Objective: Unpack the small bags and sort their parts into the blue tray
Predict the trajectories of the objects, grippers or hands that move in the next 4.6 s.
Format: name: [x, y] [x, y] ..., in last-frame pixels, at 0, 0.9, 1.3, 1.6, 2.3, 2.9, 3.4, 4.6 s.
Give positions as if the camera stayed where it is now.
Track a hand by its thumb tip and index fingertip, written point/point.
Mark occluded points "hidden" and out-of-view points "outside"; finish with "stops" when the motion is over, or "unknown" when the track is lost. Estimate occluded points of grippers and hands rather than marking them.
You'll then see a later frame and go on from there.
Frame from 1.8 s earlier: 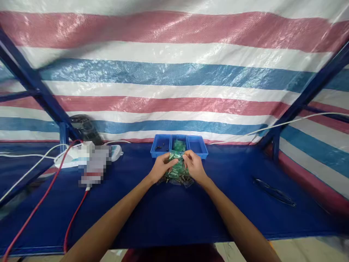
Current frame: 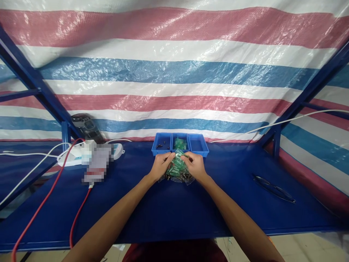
left hand: [175, 156]/[172, 165] [175, 155]/[175, 154] stops
right hand: [182, 156]/[182, 160] [184, 155]/[183, 158] [183, 156]/[182, 159] [182, 157]/[180, 159] [184, 157]/[181, 159] [183, 157]/[179, 158] [184, 156]/[180, 158] [184, 155]/[180, 151]

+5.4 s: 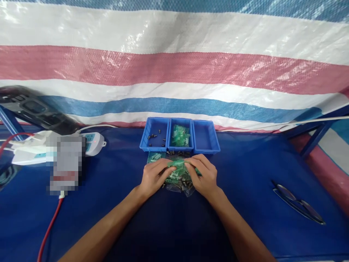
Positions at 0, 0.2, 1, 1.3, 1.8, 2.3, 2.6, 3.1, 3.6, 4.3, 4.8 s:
small green plastic bag: [179, 167] [178, 165] [178, 150] [179, 155] [177, 152] [177, 154] [178, 152] [177, 153] [177, 154] [176, 156] [175, 157]
left hand: [174, 169]/[174, 167] [173, 168]/[172, 167] [174, 158]/[172, 159] [174, 158]/[170, 163] [173, 159]/[171, 162] [172, 157]/[171, 162] [175, 158]/[174, 155] [174, 157]/[173, 148] [170, 156]/[172, 153] stops
right hand: [189, 165]/[183, 162] [186, 167]/[182, 160] [184, 156]/[183, 147] [188, 159]/[184, 152] [182, 154]/[179, 148] [182, 156]/[183, 159] [183, 157]/[182, 156] [183, 157]/[183, 150] [181, 158]/[181, 151] [181, 159]/[177, 152] [180, 159]/[178, 157]

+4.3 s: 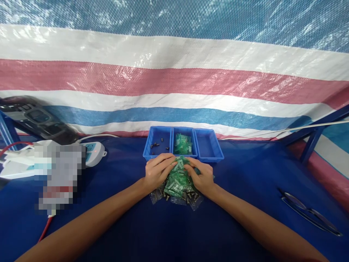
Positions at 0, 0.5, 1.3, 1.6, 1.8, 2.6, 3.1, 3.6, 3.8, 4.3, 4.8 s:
left hand: [174, 163]/[178, 161] [174, 164]/[179, 161] [182, 170]/[180, 161] [182, 168]/[180, 163] [182, 169]/[179, 162] [180, 168]/[181, 163] [181, 169]/[180, 164] [179, 166]/[177, 162] [178, 165]/[179, 158] stops
right hand: [187, 166]/[183, 158] [186, 165]/[183, 163] [189, 164]/[188, 165] [188, 165]/[187, 164] [187, 166]/[185, 162] [187, 166]/[185, 167] [188, 165]/[186, 167] [190, 163]/[187, 164] [189, 163]/[187, 159] [187, 163]/[185, 162] [188, 162]/[187, 169]

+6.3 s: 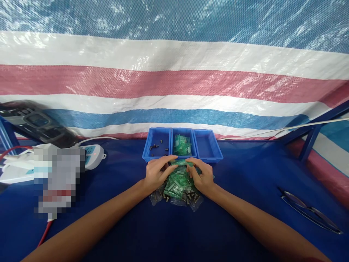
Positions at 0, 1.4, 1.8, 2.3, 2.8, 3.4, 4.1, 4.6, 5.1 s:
small green plastic bag: [182, 163] [191, 145] [183, 145] stops
small green plastic bag: hidden [205, 182] [205, 182] [205, 182] [205, 182] [202, 175] [183, 169] [179, 169] [183, 166]
left hand: [176, 165]/[177, 159] [171, 164]/[173, 166] [172, 164]/[173, 167] [172, 164]/[174, 167] [173, 164]/[174, 167] [174, 164]/[175, 167] [176, 167]/[177, 165] [172, 164]/[175, 164] [180, 169]/[180, 166]
right hand: [190, 166]/[185, 161] [196, 148]/[197, 153] [198, 146]/[195, 144] [195, 177]/[193, 167] [196, 184]/[195, 170] [198, 172]/[207, 173] [186, 162]/[193, 169] [184, 169]/[189, 175] [189, 168]/[185, 167]

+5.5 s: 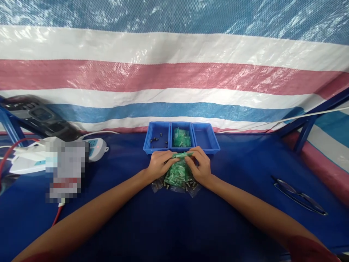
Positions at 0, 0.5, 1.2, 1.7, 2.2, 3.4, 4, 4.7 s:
left hand: [178, 159]/[178, 159] [176, 158]/[170, 165] [173, 155]/[176, 156] [177, 157]/[178, 155] [177, 159]/[175, 161] [176, 159]/[170, 166] [177, 163]/[176, 166] [178, 164]/[177, 163]
right hand: [187, 158]/[185, 157] [187, 158]/[186, 160] [188, 158]/[189, 163] [185, 160]/[185, 163] [184, 160]/[187, 165] [186, 159]/[184, 163] [185, 161]/[182, 165] [185, 159]/[185, 158]

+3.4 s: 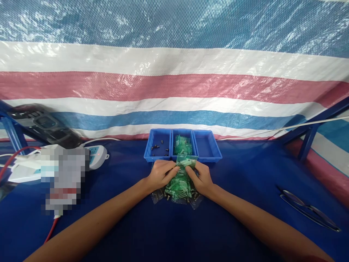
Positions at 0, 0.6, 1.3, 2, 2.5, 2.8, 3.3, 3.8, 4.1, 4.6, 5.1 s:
left hand: [178, 168]/[172, 176] [179, 172]/[178, 176] [179, 173]/[179, 172] [178, 166]/[178, 166] [179, 169]/[180, 168] [177, 168]/[181, 167] [177, 165]/[180, 162] [179, 170]/[182, 166] stops

